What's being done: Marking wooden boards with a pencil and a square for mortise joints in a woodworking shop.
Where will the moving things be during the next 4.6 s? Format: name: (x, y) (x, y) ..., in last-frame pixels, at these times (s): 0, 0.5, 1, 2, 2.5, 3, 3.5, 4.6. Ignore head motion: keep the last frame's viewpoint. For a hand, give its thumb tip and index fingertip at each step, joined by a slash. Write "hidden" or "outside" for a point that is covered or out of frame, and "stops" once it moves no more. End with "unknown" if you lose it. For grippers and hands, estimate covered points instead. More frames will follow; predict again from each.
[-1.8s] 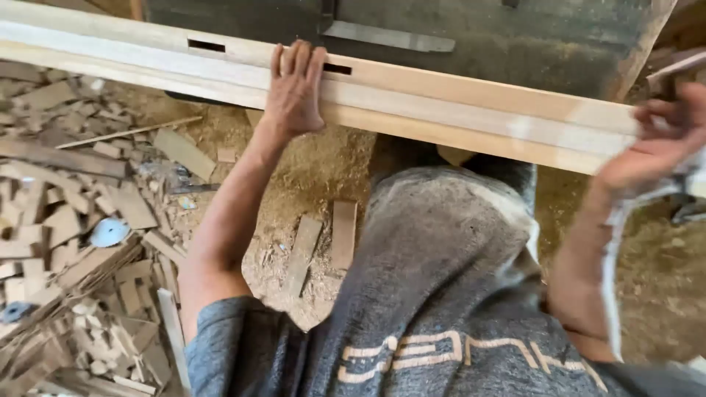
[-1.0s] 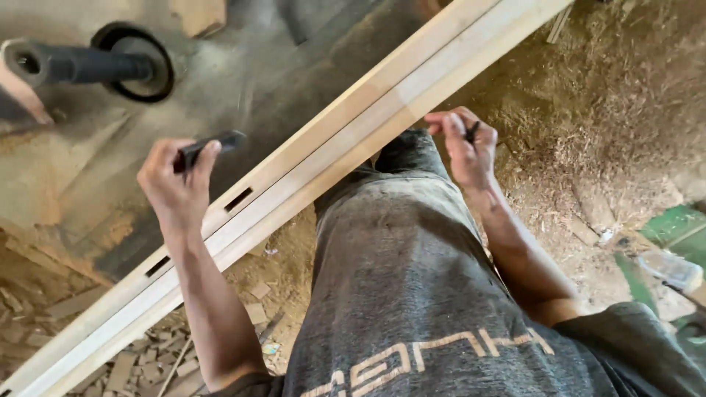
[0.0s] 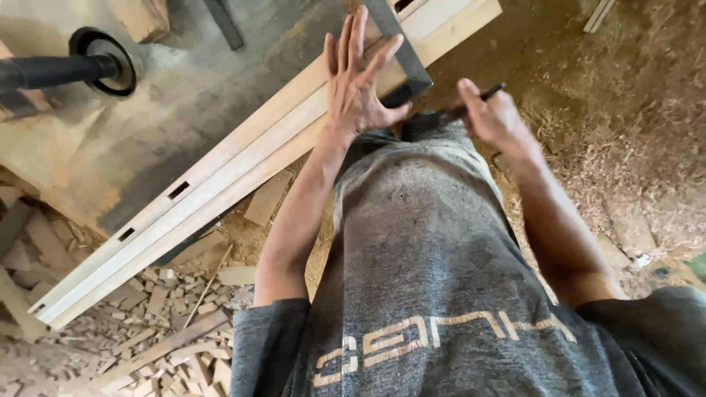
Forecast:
steel try square with black handle: (399, 46) (400, 45) (401, 41) outside outside outside outside (180, 212)
black pencil: (477, 99) (473, 72) (447, 54) (562, 57) (559, 18) (525, 36) (490, 45) (245, 256)
left hand: (408, 103)/(400, 37) (407, 101)/(400, 34) (406, 102)/(401, 33) (458, 65)/outside (456, 66)/outside (457, 61)/outside (480, 72)/outside (213, 236)/(178, 214)
right hand: (465, 84)/(449, 112) (463, 66)/(448, 56) (441, 46)/(430, 41) (551, 56)/(545, 42) (553, 17)/(542, 3) (520, 28)/(508, 42) (473, 38)/(469, 39) (208, 233)/(221, 237)

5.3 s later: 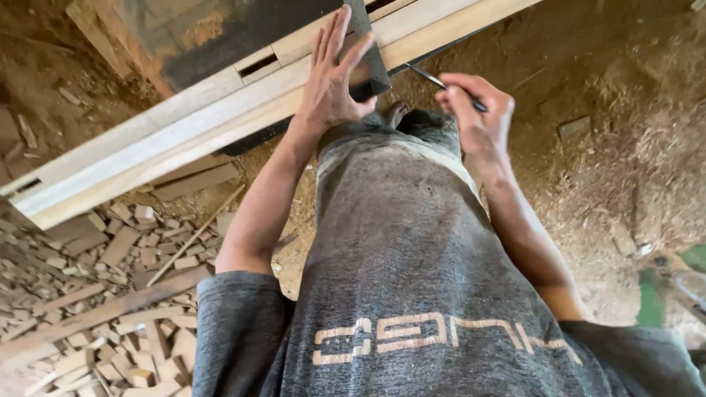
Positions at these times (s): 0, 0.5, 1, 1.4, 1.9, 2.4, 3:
steel try square with black handle: (368, 46) (365, 45) (409, 30) (412, 40) (411, 42) (415, 45) (239, 100)
black pencil: (446, 87) (400, 55) (470, 101) (467, 65) (457, 36) (479, 126) (439, 179)
left hand: (376, 95)/(372, 34) (375, 96)/(360, 27) (414, 79)/(414, 12) (413, 80)/(412, 14) (413, 81)/(414, 15) (419, 81)/(414, 14) (268, 154)/(265, 125)
right hand: (451, 90)/(442, 79) (404, 54)/(395, 53) (470, 96)/(462, 91) (471, 63)/(462, 55) (460, 35)/(452, 27) (466, 127)/(465, 141) (430, 182)/(427, 171)

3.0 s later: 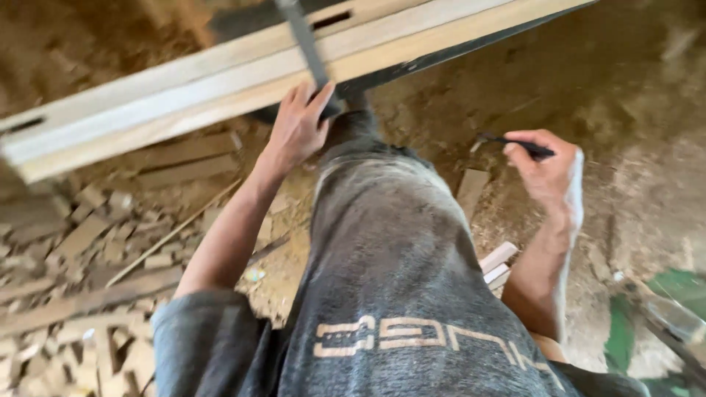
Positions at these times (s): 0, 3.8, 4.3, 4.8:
steel try square with black handle: (309, 53) hidden (226, 104) (120, 131)
black pencil: (518, 143) (401, 131) (421, 193) (242, 63)
right hand: (508, 147)/(506, 135) (390, 137)/(387, 141) (417, 194)/(417, 185) (218, 48)/(229, 61)

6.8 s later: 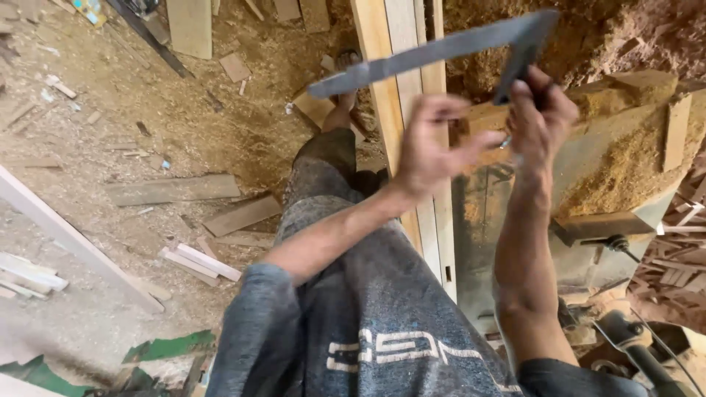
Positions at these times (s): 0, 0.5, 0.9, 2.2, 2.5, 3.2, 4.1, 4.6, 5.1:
steel try square with black handle: (463, 44) (394, 18) (394, 15) (382, 20) (370, 22) (395, 16) (405, 78) stops
black pencil: (510, 138) (480, 67) (484, 65) outside outside hidden (485, 86) (482, 89) (479, 107)
left hand: (490, 139)/(459, 108) (399, 15)/(336, 6) (401, 12)/outside (396, 11)/(332, 5) (398, 16)/(335, 6) (399, 14)/(335, 6) (411, 75)/(349, 46) stops
right hand: (515, 87)/(515, 80) (459, 54)/(456, 40) (461, 50)/(457, 42) outside outside outside (458, 81)/(456, 64) (457, 79)/(456, 60) (498, 77)/(479, 59)

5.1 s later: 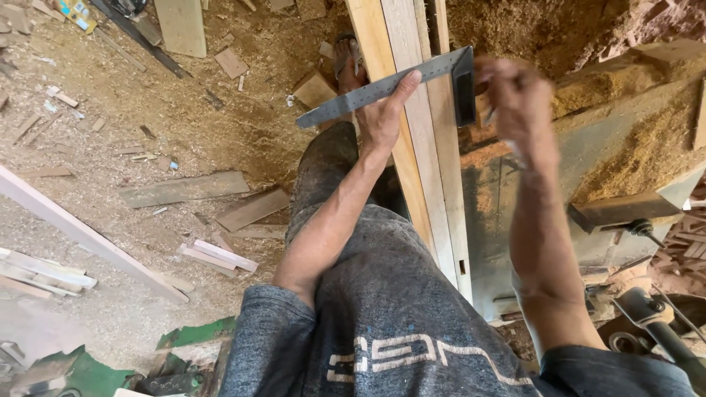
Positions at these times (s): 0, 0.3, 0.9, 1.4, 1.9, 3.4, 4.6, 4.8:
steel try square with black handle: (408, 77) (401, 79) (373, 91) (369, 95) (384, 87) (383, 12) (356, 29) (355, 32)
black pencil: (493, 105) (500, 61) (439, 69) (432, 71) (455, 61) (492, 28) (372, 1) outside
left hand: (414, 75)/(353, 49) (413, 77)/(350, 53) (416, 80)/(360, 60) (414, 78)/(364, 58) (415, 76)/(368, 58) (405, 11)/(381, 44) (398, 20)/outside (413, 25)/outside
right hand: (513, 71)/(493, 54) (468, 52)/(462, 53) (425, 64)/(420, 67) (410, 69)/(406, 72) (437, 54)/(434, 60) (461, 6)/outside outside/(408, 7) unknown

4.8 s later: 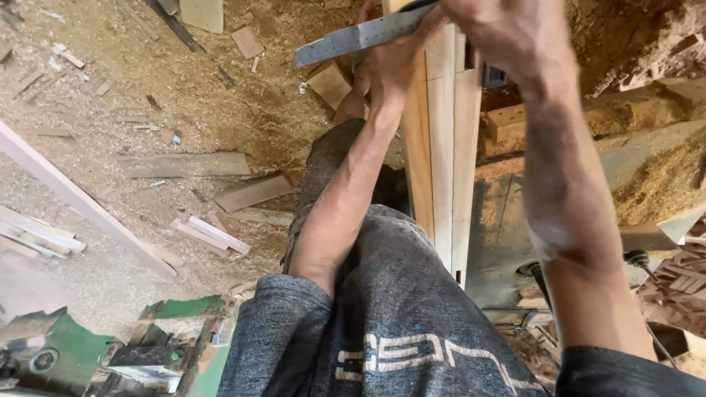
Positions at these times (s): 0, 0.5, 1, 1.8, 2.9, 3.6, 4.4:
steel try square with black handle: (384, 30) (385, 31) (428, 18) (402, 349) (394, 369) (483, 327) (486, 309)
black pencil: (417, 2) (432, 1) (531, 52) (360, 339) (361, 357) (449, 341) (490, 314)
bundle of three long wooden boards: (443, 237) (443, 237) (443, 237) (443, 237) (443, 237) (430, 235) (412, 230)
left hand: (445, 30)/outside (435, 29)/(385, 1) (436, 29)/(404, 22) (298, 169)/(288, 156) (401, 298)/(400, 292) (458, 255)/(409, 213) (431, 244)/(436, 179)

